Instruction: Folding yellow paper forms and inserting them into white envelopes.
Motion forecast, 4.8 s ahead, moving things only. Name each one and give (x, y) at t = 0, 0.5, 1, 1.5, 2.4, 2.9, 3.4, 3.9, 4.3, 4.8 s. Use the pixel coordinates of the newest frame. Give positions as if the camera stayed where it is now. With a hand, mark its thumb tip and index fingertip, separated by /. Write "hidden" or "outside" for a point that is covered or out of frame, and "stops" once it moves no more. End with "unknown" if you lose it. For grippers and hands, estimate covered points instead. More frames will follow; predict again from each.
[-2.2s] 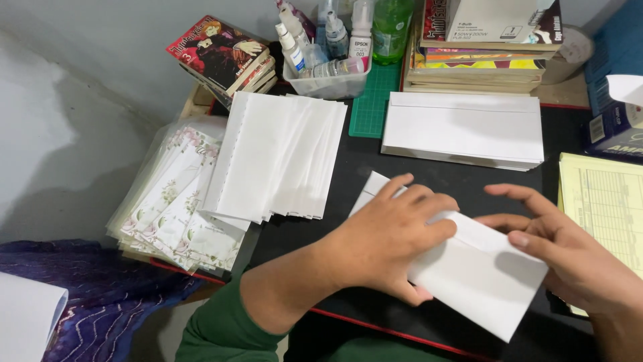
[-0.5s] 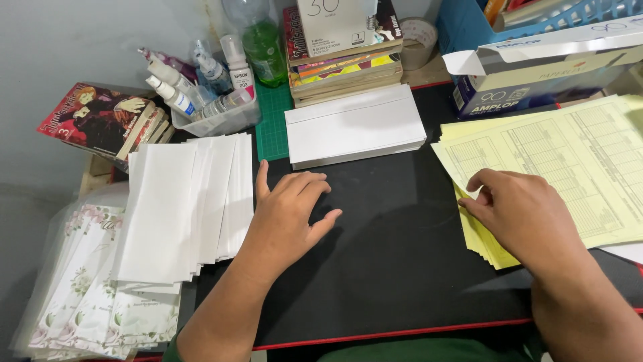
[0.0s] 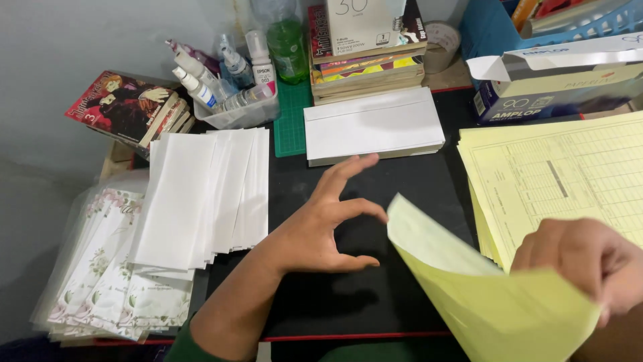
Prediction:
yellow paper form: (502, 297) (467, 224) (420, 235) (423, 224) (425, 224) (380, 236) (368, 234) (354, 235) stops
left hand: (379, 262)/(384, 226) (333, 243)/(352, 202) (342, 226)/(328, 181) (339, 248)/(339, 179) (318, 210)/(318, 191) (309, 205)/(300, 165) (355, 255)/(355, 209) (355, 252)/(357, 209) (368, 259)/(359, 197) (385, 263)/(365, 187)
right hand: (596, 324)/(595, 314) (568, 148)/(566, 121) (496, 172)/(505, 140) (482, 186)/(503, 158) (499, 173)/(492, 168) (454, 211)/(468, 182) (460, 202)/(444, 191) (402, 246)/(394, 212) (395, 241)/(390, 199) (394, 243)/(386, 205)

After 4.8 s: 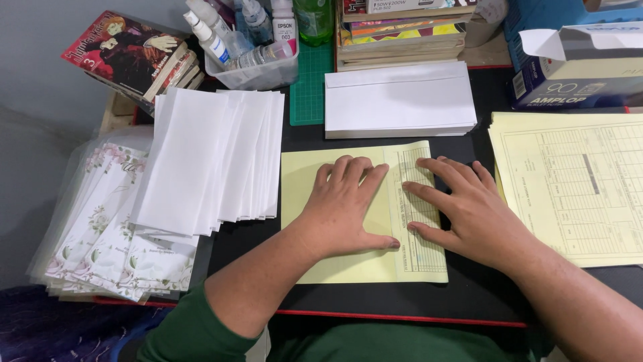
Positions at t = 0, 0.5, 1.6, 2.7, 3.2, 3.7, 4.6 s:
right hand: (411, 229)/(406, 188) (408, 229)/(402, 188) (405, 229)/(401, 186) (435, 351)/(427, 263) (414, 252)/(427, 186) (404, 238)/(427, 178) (410, 208)/(423, 153)

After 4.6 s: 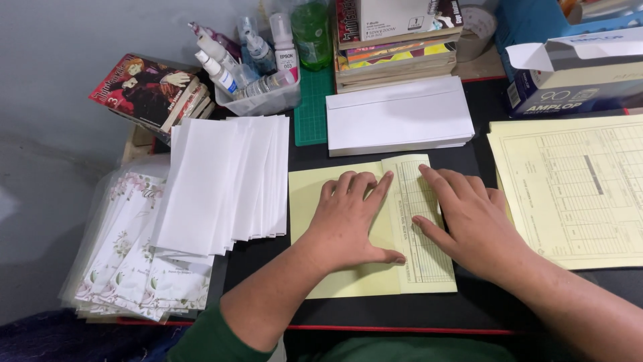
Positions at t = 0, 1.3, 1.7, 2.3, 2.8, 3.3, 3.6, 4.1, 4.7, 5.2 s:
yellow paper form: (370, 227) (425, 202) (395, 258) (397, 242) (395, 239) (405, 238) (392, 238) (382, 237) stops
left hand: (405, 263)/(389, 171) (330, 197)/(322, 168) (410, 263)/(412, 218) (403, 261)/(413, 206) (404, 251)/(415, 201) (400, 259)/(403, 200) (385, 283)/(381, 188) (364, 233)/(364, 170) (387, 250)/(383, 182) (397, 253)/(398, 198)
right hand: (414, 220)/(423, 166) (476, 271)/(457, 258) (463, 258)/(462, 258) (476, 243)/(461, 240) (459, 242)/(460, 240) (467, 265)/(456, 231) (456, 269)/(429, 231) (409, 270)/(383, 254) (412, 262)/(392, 221) (420, 266)/(401, 197)

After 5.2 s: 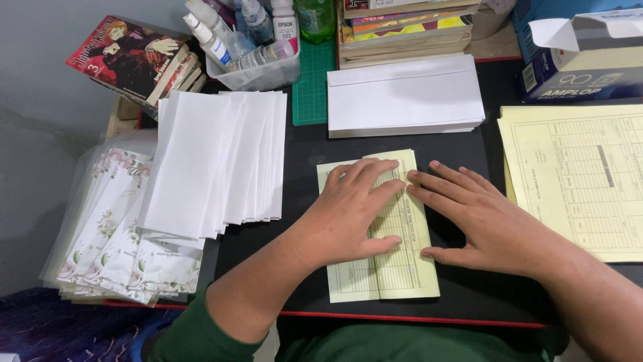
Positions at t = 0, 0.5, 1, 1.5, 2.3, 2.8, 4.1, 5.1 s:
yellow paper form: (380, 227) (381, 227) (381, 227) (380, 228) (380, 229) (381, 228) (471, 189) (406, 221)
left hand: (398, 243)/(402, 186) (410, 261)/(414, 178) (412, 262)/(413, 180) (411, 266)/(408, 176) (412, 266)/(409, 177) (407, 295)/(406, 172) (325, 145)/(311, 97) (385, 171)/(352, 140)
right hand: (421, 257)/(405, 185) (425, 259)/(412, 180) (426, 258)/(412, 178) (413, 258)/(409, 161) (477, 319)/(446, 289) (407, 238)/(417, 176) (477, 200)/(498, 179) (426, 241)/(416, 211)

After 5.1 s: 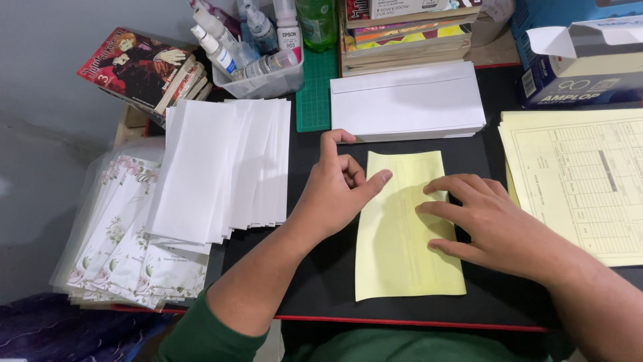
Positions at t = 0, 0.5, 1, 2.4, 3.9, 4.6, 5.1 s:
yellow paper form: (410, 224) (425, 224) stops
left hand: (388, 175)/(356, 145) (417, 231)/(424, 183) (440, 242)/(431, 155) (413, 253)/(401, 168) (417, 288)/(403, 161) (433, 267)/(387, 154) (412, 222)/(387, 156)
right hand: (430, 245)/(420, 215) (445, 235)/(435, 214) (431, 240)/(430, 199) (416, 261)/(402, 194) (411, 228)/(393, 177) (437, 201)/(433, 148) (441, 210)/(451, 142)

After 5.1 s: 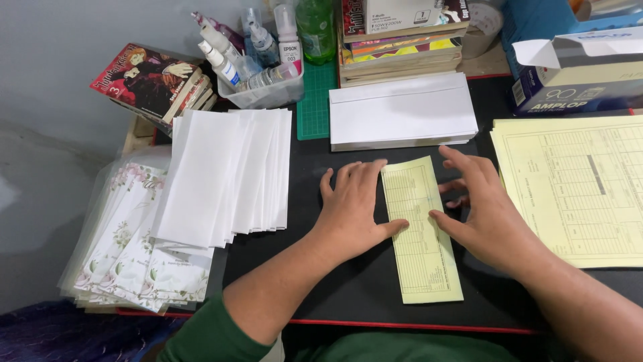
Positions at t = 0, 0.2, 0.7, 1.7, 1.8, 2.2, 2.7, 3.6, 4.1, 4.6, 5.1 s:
yellow paper form: (422, 229) (422, 233) (415, 194) (485, 170) (485, 170) (543, 150) (518, 147) (460, 177) (495, 138) (503, 113) (456, 121)
white envelope: (402, 109) (402, 109) (402, 109) (401, 110) (401, 110) (417, 176) (400, 197) (388, 220) stops
left hand: (407, 227)/(382, 164) (401, 211)/(374, 140) (397, 190)/(395, 171) (364, 143)/(378, 132) (370, 136)/(378, 123) (380, 205)/(404, 200) (374, 190)/(374, 160) (356, 184)/(372, 162) (412, 272)/(399, 174) (409, 265)/(401, 187) (409, 265)/(401, 192)
right hand: (435, 215)/(442, 149) (439, 208)/(450, 141) (475, 174)/(476, 156) (501, 159)/(518, 119) (501, 160)/(516, 120) (569, 143)/(583, 100) (525, 155)/(552, 102) (476, 170)/(467, 170) (488, 168)/(511, 119) (486, 152)/(489, 118) (462, 158)/(459, 130)

